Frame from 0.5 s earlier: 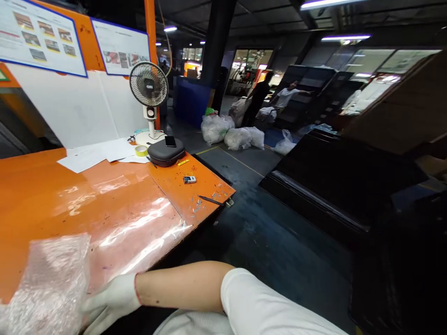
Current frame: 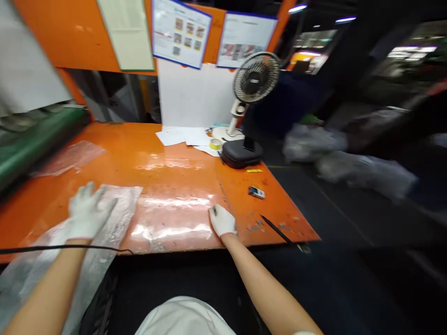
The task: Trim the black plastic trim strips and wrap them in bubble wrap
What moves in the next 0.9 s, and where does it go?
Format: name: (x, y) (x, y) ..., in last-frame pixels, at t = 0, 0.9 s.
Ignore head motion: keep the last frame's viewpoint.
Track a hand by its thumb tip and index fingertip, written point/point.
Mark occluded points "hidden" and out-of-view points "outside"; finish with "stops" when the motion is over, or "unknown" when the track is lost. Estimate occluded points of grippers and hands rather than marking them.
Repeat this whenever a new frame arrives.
left hand: (111, 200)/(106, 189) (112, 201)/(110, 203)

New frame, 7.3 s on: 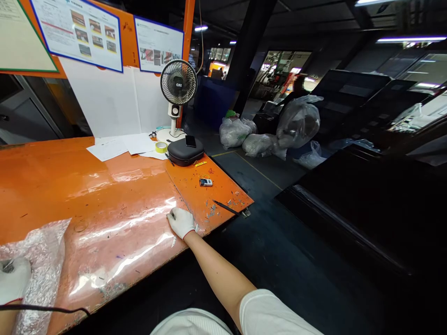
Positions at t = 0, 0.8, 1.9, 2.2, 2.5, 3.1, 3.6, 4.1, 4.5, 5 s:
black trimming knife: (225, 207) (225, 207) (225, 207) (222, 207) (213, 209) (168, 216) (170, 215) (173, 214) stops
right hand: (168, 215)/(171, 217) (172, 214)/(173, 219) (177, 216)/(175, 214) (227, 208)/(227, 205) (217, 210)/(214, 210) (158, 223)/(164, 225) (164, 220)/(166, 221) (169, 215)/(169, 216) stops

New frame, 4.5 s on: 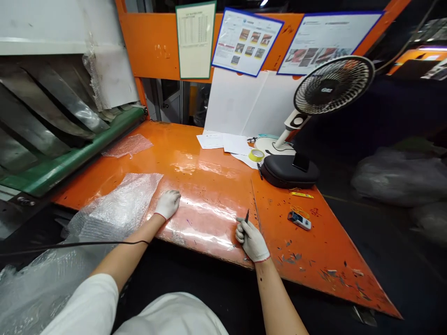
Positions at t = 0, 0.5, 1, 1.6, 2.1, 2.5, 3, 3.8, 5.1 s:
black trimming knife: (246, 221) (245, 222) (232, 224) (228, 219) (196, 227) (195, 233) (201, 243) (205, 241) (221, 240)
long black plastic trim strip: hidden (64, 134) (64, 134) (91, 143) (116, 164) (108, 175) (110, 180) (122, 178) (140, 186)
left hand: (180, 199)/(182, 201) (180, 200)/(182, 202) (90, 157)/(101, 155) (132, 159)/(134, 162) (178, 207)/(183, 202) (180, 219)/(191, 213) (186, 229)/(198, 221) (188, 229)/(201, 223) (199, 227)/(200, 219)
right hand: (240, 220)/(238, 220) (240, 220)/(238, 221) (226, 224)/(228, 227) (225, 221)/(224, 218) (198, 218)/(191, 217) (200, 224)/(192, 229) (205, 235)/(196, 235) (205, 238)/(193, 234) (206, 230)/(217, 239)

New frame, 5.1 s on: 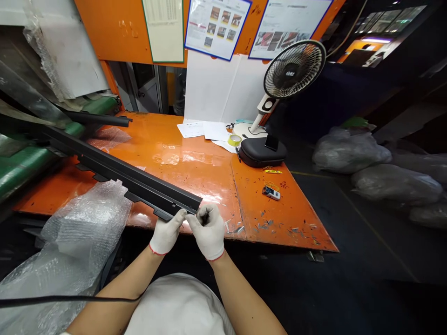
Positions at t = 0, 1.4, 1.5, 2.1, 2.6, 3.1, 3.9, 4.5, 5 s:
black trimming knife: (203, 218) (317, 262) (303, 259) (229, 243) (229, 243) (224, 239) (254, 235) (239, 256) (240, 255)
long black plastic trim strip: (115, 174) (186, 192) (188, 192) (192, 197) (191, 197) (191, 197) (216, 210) stops
left hand: (184, 210)/(185, 203) (178, 193)/(179, 191) (185, 198)/(186, 195) (193, 206)/(193, 203) (193, 205)/(193, 203) (193, 206)/(193, 203) (179, 197)/(178, 188) (173, 195)/(172, 194) (173, 196)/(172, 194)
right hand: (190, 212)/(201, 218) (311, 243)/(310, 248) (296, 242)/(293, 245) (222, 228)/(219, 231) (221, 228)/(219, 231) (218, 225)/(215, 228) (247, 237)/(248, 239) (234, 237)/(230, 239) (232, 234)/(228, 239)

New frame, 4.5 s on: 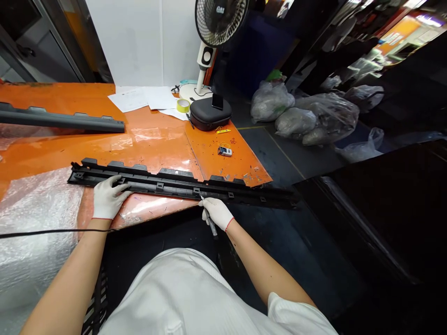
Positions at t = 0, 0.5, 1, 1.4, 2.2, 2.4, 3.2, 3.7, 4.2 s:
black trimming knife: (209, 217) (209, 215) (208, 214) (207, 219) (172, 208) (171, 207) (167, 190) (166, 189) (164, 191)
long black plastic trim strip: (180, 186) (180, 187) (182, 187) (186, 189) (194, 190) stops
left hand: (130, 187)/(129, 186) (131, 188)/(129, 186) (131, 188)/(129, 186) (133, 189)/(131, 186) (145, 191)/(142, 188) stops
right hand: (201, 203)/(198, 206) (199, 202)/(197, 207) (198, 201)/(195, 207) (192, 206)/(192, 212) (163, 197)/(161, 203) (161, 199)/(159, 204) (166, 196)/(164, 194) (165, 195)/(163, 192) (163, 193)/(161, 193)

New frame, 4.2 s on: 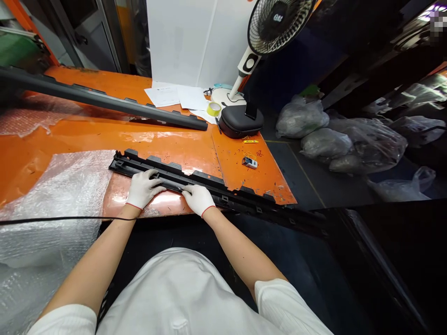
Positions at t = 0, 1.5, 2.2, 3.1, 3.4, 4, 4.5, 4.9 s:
black trimming knife: (184, 189) (190, 211) (184, 199) (189, 194) (175, 212) (147, 213) stops
long black plastic trim strip: (213, 193) (225, 198) (226, 198) (229, 201) (224, 202) (215, 202) stops
left hand: (166, 186)/(163, 182) (143, 171)/(143, 174) (143, 171)/(143, 171) (141, 171)/(142, 172) (141, 183)/(144, 180) stops
right hand: (184, 191)/(180, 190) (183, 205)/(179, 208) (188, 204)/(182, 197) (189, 197)/(186, 191) (166, 203)/(165, 208) (137, 204)/(134, 209) (135, 205)/(132, 209) (131, 210)/(131, 216)

